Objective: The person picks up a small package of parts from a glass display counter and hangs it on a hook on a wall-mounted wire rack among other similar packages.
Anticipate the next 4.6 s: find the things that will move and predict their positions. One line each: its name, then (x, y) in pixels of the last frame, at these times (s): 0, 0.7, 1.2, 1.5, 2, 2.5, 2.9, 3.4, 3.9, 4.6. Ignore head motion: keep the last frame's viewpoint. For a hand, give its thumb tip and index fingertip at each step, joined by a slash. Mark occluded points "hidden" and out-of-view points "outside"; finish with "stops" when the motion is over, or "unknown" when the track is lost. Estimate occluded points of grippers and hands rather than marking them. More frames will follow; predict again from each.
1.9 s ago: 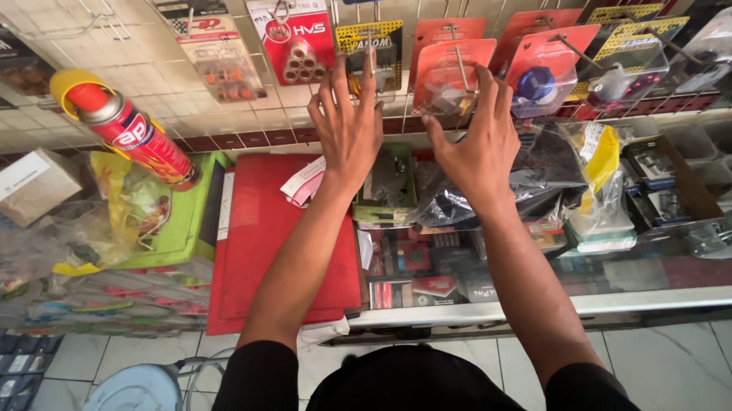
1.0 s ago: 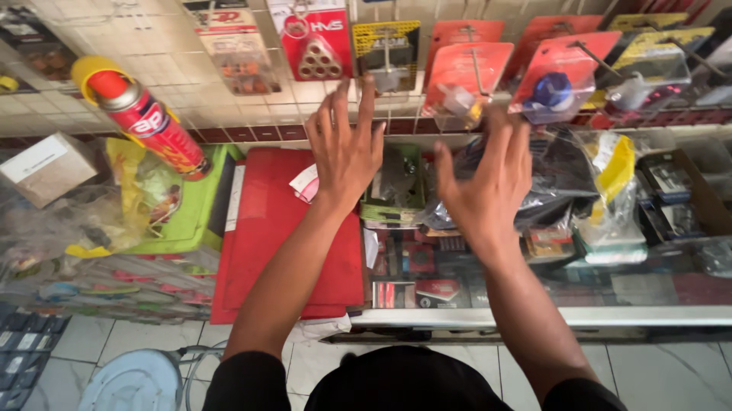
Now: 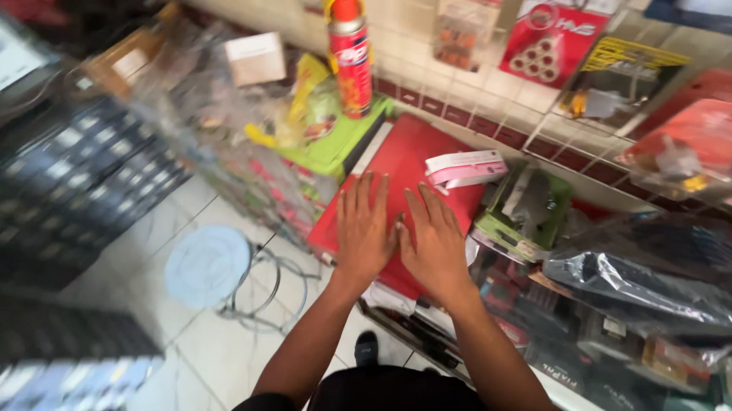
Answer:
left hand: (395, 221)/(383, 176) (392, 379)/(364, 349) outside outside outside unknown
right hand: (403, 226)/(411, 191) (403, 390)/(390, 352) outside outside outside outside unknown

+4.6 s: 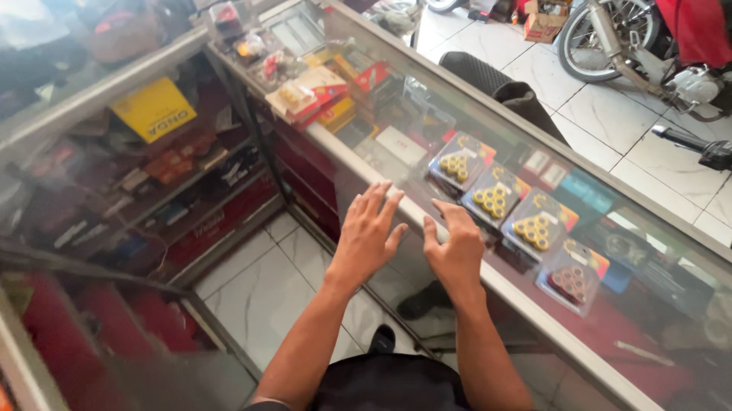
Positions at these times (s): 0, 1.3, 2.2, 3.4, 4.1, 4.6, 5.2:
blister pack of yellow rollers: (460, 163) (455, 149) (450, 177) outside outside outside outside
left hand: (404, 227)/(400, 192) (441, 146)/(437, 119) (428, 144)/(445, 146) outside outside outside outside
right hand: (429, 217)/(437, 200) (431, 160)/(454, 144) (424, 155)/(471, 145) outside outside outside outside

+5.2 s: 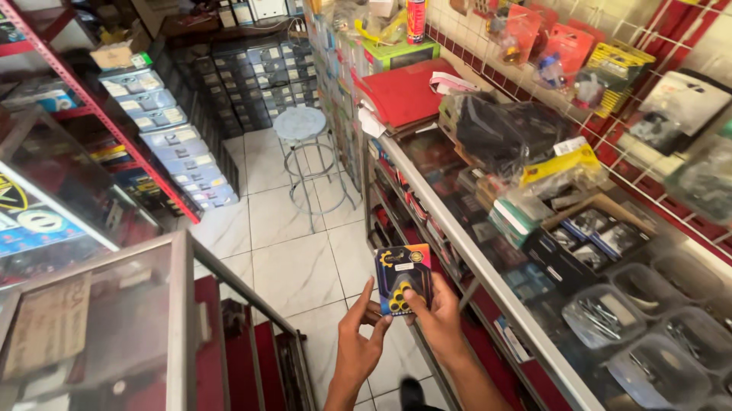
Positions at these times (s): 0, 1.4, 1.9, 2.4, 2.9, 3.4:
blister pack of yellow rollers: (404, 280) (372, 124) (330, 98) (334, 94) (357, 65) (375, 46)
left hand: (390, 320)/(371, 279) (359, 135)/(358, 129) (319, 103)/(323, 104) (324, 107)/(326, 106) (344, 77)/(344, 76) (366, 38)/(372, 42)
right hand: (407, 291)/(410, 280) (383, 126)/(391, 113) (341, 100)/(343, 95) (343, 91)/(342, 91) (365, 65)/(363, 65) (384, 54)/(384, 53)

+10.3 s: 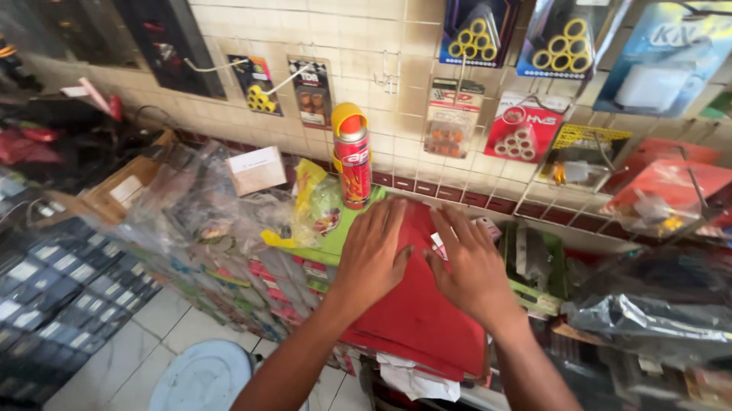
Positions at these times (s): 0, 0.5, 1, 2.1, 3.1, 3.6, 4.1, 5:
left hand: (407, 247)/(401, 197) (379, 303)/(361, 265) outside outside unknown
right hand: (428, 252)/(435, 208) (399, 312)/(398, 269) outside/(313, 377) outside unknown

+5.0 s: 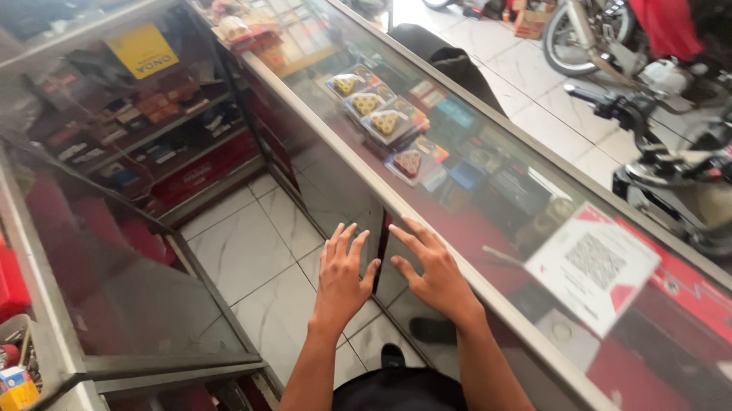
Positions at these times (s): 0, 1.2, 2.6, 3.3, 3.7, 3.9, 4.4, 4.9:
blister pack of yellow rollers: (348, 83) (348, 83) (348, 83) (348, 79) (337, 66) (335, 63) (317, 60) (317, 63)
left hand: (376, 262)/(365, 231) (244, 164)/(234, 141) (295, 65)/(300, 44) (334, 63)/(333, 49) (325, 45)/(331, 46) (312, 35)/(317, 36) (305, 32)/(310, 38) (309, 31)/(311, 39)
right hand: (394, 262)/(392, 225) (250, 163)/(247, 136) (291, 66)/(304, 45) (311, 71)/(333, 57) (302, 58)/(317, 44) (312, 45)/(326, 26) (307, 34)/(305, 16) (305, 43)/(305, 24)

